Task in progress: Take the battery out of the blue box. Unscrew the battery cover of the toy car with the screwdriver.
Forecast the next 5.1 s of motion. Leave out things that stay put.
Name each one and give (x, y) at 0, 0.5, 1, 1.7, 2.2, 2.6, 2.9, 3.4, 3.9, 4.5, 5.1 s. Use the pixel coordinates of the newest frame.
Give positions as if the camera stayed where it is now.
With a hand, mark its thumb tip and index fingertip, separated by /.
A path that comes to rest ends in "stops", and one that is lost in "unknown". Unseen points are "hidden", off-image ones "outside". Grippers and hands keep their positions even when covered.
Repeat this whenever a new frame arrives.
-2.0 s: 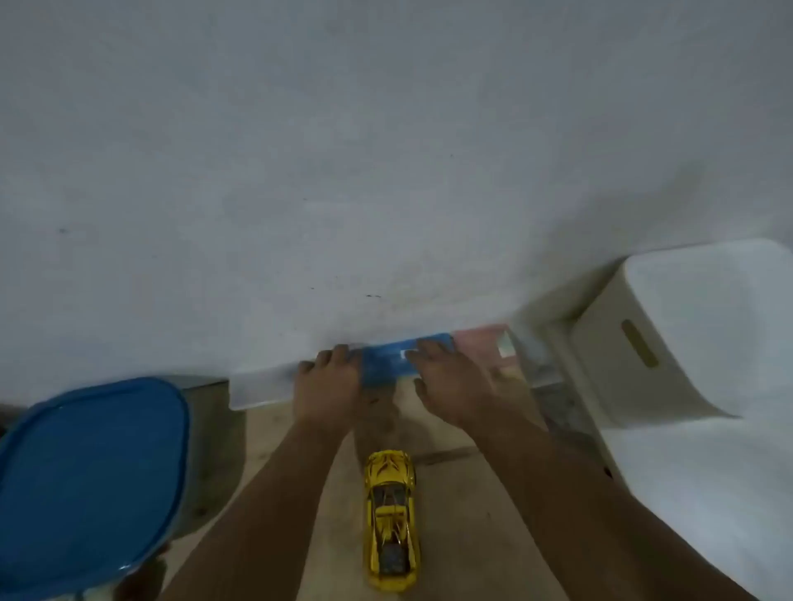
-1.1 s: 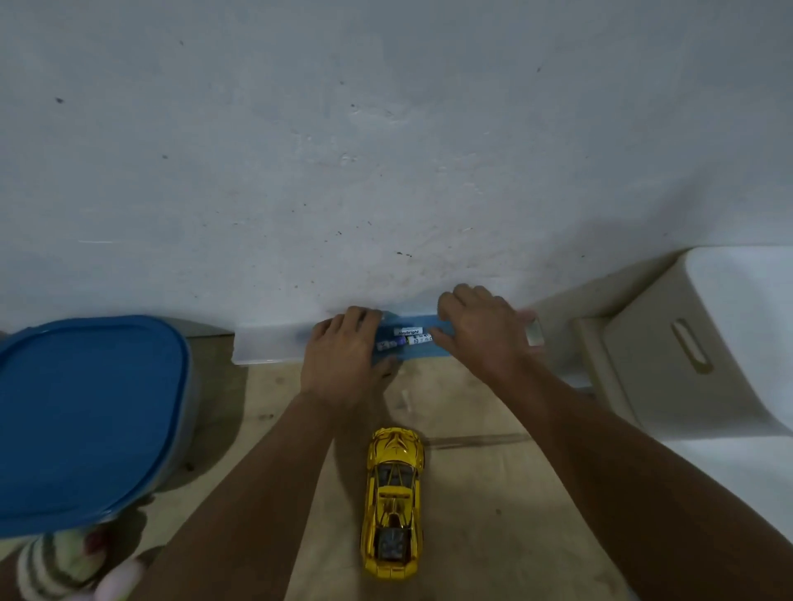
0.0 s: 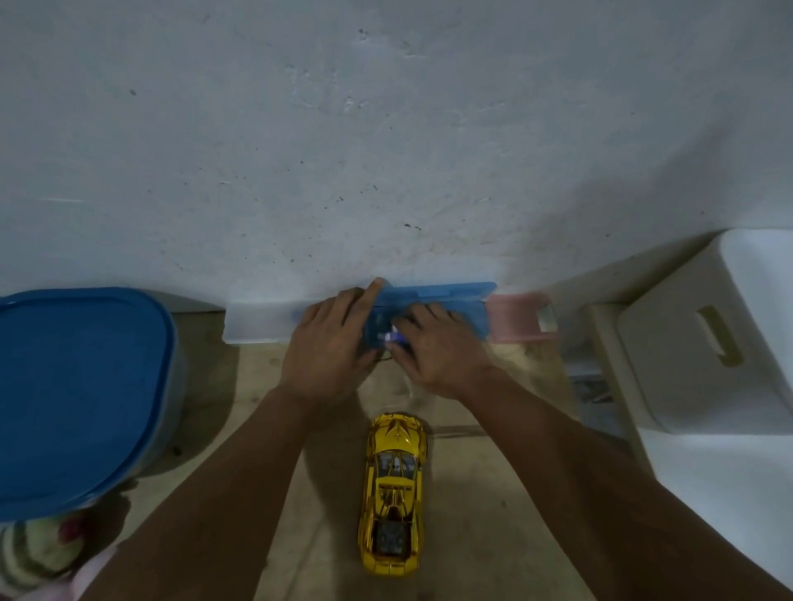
blue and white battery: (393, 336) (397, 338) (406, 336) hidden hidden hidden hidden (425, 383) hidden hidden hidden
white battery: hidden hidden hidden (418, 341) (439, 342) (430, 344) (420, 366) (449, 377) (478, 387) stops
left hand: (383, 346)/(368, 281) (380, 346)/(368, 283) (375, 346)/(368, 284) (382, 349)/(367, 303) (360, 340)/(364, 314) (362, 340)/(363, 315) (364, 345)/(361, 313) (301, 365)/(298, 333) (269, 357)/(237, 309) (260, 344)/(240, 318) (256, 339)/(221, 310)
right hand: (391, 342)/(399, 323) (387, 337)/(398, 334) (389, 330)/(403, 334) (412, 315)/(435, 355) (448, 319)/(445, 324) (439, 320)/(439, 331) (418, 349)/(439, 358) (414, 381)/(425, 364) (328, 349)/(327, 327) (301, 347)/(292, 322) (307, 322)/(319, 320)

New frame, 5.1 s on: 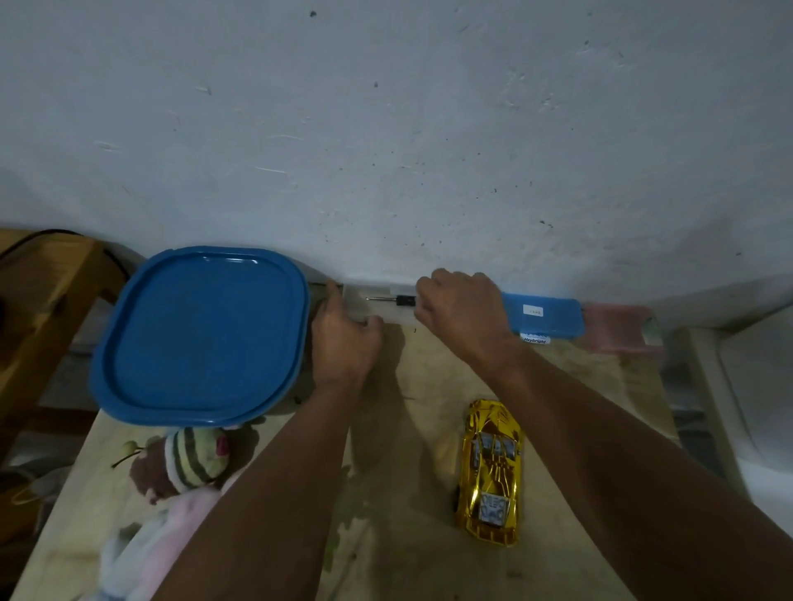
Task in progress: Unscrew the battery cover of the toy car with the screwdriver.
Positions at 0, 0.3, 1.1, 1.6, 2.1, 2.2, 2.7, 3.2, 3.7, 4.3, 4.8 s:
clear plastic case: (396, 305) (401, 305) (401, 308) (407, 318) (399, 313) stops
gold toy car: (491, 471) (491, 471) (491, 471) (491, 471) (496, 460) (495, 457) (498, 453) (463, 482) (379, 512) outside (478, 594)
black-handled screwdriver: (404, 300) (404, 300) (402, 321) (450, 321) (568, 437) (564, 451) (573, 456) hidden hidden (571, 476) (571, 476)
left hand: (373, 313)/(344, 283) (362, 313)/(356, 296) (361, 321)/(355, 294) (396, 339)/(384, 314) (551, 486)/(482, 409) (532, 488)/(482, 400) (545, 481)/(484, 389) (512, 497)/(460, 420) (351, 505)/(414, 447) unknown
right hand: (422, 303)/(433, 302) (429, 295)/(427, 296) (411, 321)/(413, 308) (451, 324)/(460, 321) (571, 451)/(582, 454) (565, 463)/(574, 468) (576, 462)/(586, 446) (513, 549)/(514, 468) (351, 591)/(371, 443) outside/(312, 532) outside/(520, 548)

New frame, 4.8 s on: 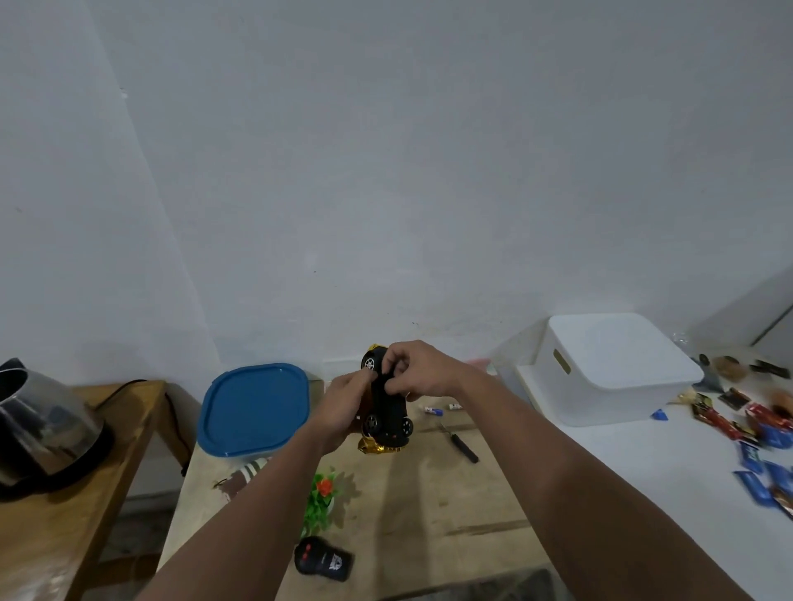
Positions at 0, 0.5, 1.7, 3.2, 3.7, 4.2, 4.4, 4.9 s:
gold toy car: (384, 399) (429, 392) (391, 448) (368, 350) (376, 348) (388, 358) stops
black-handled screwdriver: (458, 444) (458, 444) (453, 439) (414, 335) (412, 335) (419, 336) (418, 343) (421, 344)
black battery cover: hidden hidden (393, 443) (371, 348) (380, 347) (392, 357) stops
left hand: (373, 374)/(388, 387) (425, 374)/(431, 383) (380, 429)/(387, 423) (360, 336)/(375, 326) (371, 336)/(381, 317) (378, 348)/(391, 329) stops
right hand: (389, 389)/(386, 375) (437, 381)/(432, 371) (456, 444)/(461, 440) (407, 339)/(399, 338) (405, 343)/(410, 345) (423, 335)/(442, 345) (417, 340)/(441, 356) (421, 345)/(436, 360)

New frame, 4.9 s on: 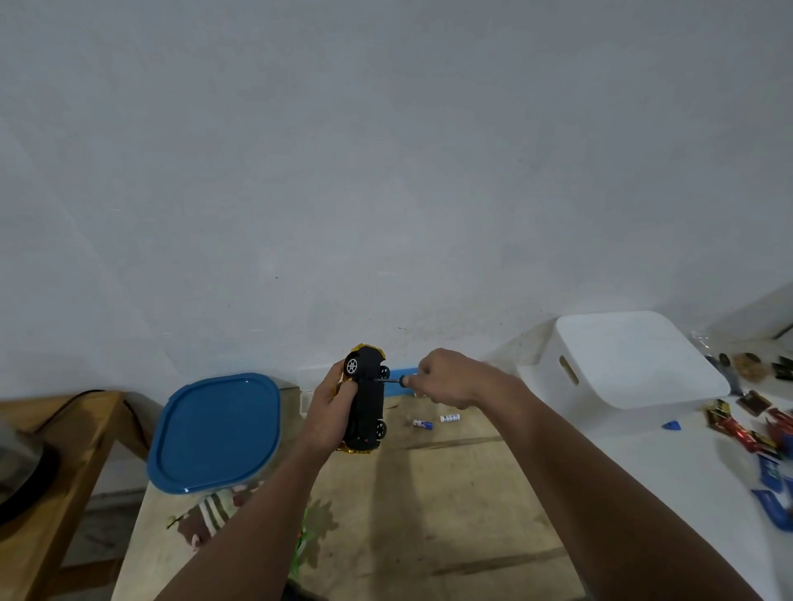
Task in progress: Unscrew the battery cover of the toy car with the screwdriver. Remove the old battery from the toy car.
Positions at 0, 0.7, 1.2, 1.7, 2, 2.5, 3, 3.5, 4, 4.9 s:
gold toy car: (363, 398) (367, 399) (363, 401) (362, 398) (361, 398) (359, 404) (363, 413) (370, 416) (374, 411) (345, 427)
black-handled screwdriver: (404, 380) (406, 379) (404, 382) (406, 376) (409, 368) (442, 446) (432, 448) (438, 450) stops
black battery cover: (367, 398) (371, 399) (368, 401) (365, 398) (363, 395) (363, 399) (367, 407) (375, 411) (380, 409) (417, 435)
left hand: (355, 379)/(370, 360) (356, 384)/(374, 363) (355, 383)/(370, 365) (352, 372)/(367, 366) (349, 374)/(367, 369) (355, 382)/(377, 381) (358, 391)/(376, 391) (367, 387)/(380, 391) (367, 382)/(384, 388) (339, 406)/(366, 406)
right hand: (405, 377)/(424, 393) (409, 375)/(428, 388) (402, 373)/(423, 388) (406, 383)/(412, 376) (409, 375)/(416, 371) (441, 453)/(440, 451) (432, 453)/(433, 444) (402, 380)/(394, 373) (389, 397)/(382, 391) (435, 437)/(428, 432)

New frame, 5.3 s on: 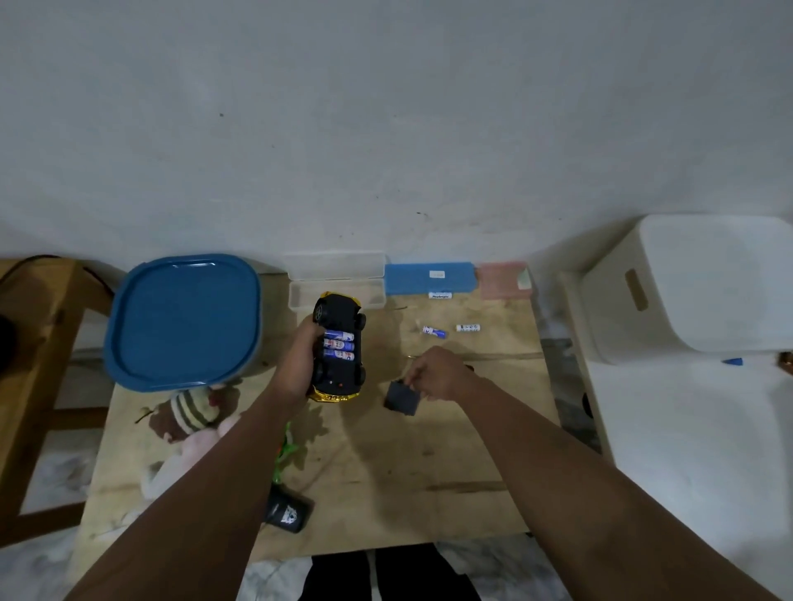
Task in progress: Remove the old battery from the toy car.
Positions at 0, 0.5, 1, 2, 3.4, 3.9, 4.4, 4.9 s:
gold toy car: (337, 347) (340, 348) (346, 348) (358, 361) (348, 378) (351, 369) (353, 344) (355, 339)
blue and white battery: (338, 335) (343, 337) (350, 327) (363, 338) hidden hidden hidden hidden
blue and white battery: (338, 344) (342, 347) (349, 339) (362, 352) (360, 350) (377, 356) hidden hidden
blue and white battery: (338, 354) (342, 357) (349, 351) (362, 365) hidden (362, 358) (359, 346) (361, 344)
left hand: (332, 318)/(360, 320) (336, 326)/(364, 326) (332, 323)/(361, 329) (337, 312)/(371, 318) (365, 325)/(388, 341) (354, 322)/(380, 339) (344, 306)/(360, 305) (348, 305)/(363, 290)
right hand: (422, 386)/(410, 392) (412, 388)/(407, 382) (428, 312)/(415, 308) (381, 335)/(378, 342) (368, 351)/(361, 338) (376, 332)/(385, 326) (393, 337)/(383, 348) (375, 337)/(384, 357)

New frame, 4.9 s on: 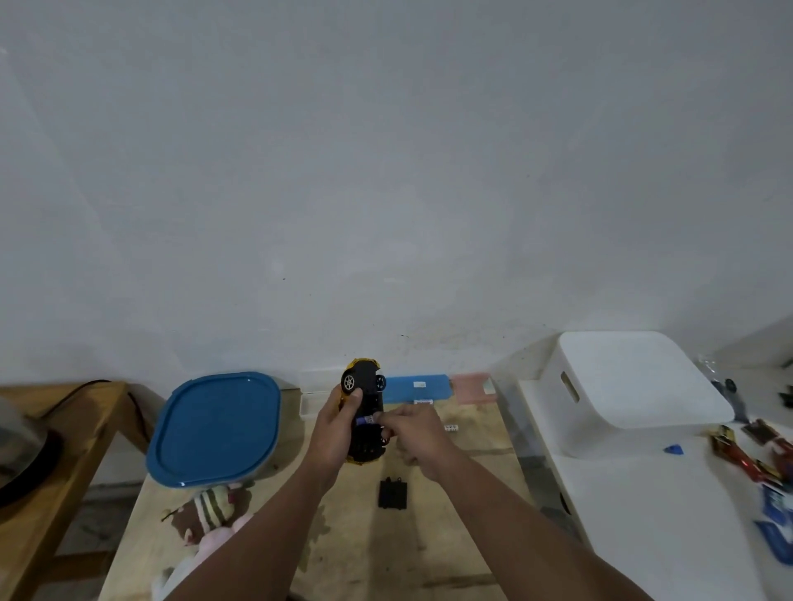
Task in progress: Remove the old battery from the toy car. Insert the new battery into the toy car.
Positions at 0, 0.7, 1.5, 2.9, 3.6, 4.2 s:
gold toy car: (364, 411) (379, 414) (357, 459) (350, 463) stops
blue and white battery: (367, 420) (383, 421) (446, 422) hidden hidden hidden
left hand: (359, 390)/(368, 382) (375, 395)/(382, 383) (346, 434)/(345, 438) (457, 403)/(448, 383) stops
right hand: (376, 414)/(383, 429) (385, 408)/(393, 412) (439, 403)/(446, 415) (490, 388)/(487, 389) (480, 393)/(478, 390) (473, 395)/(477, 391)

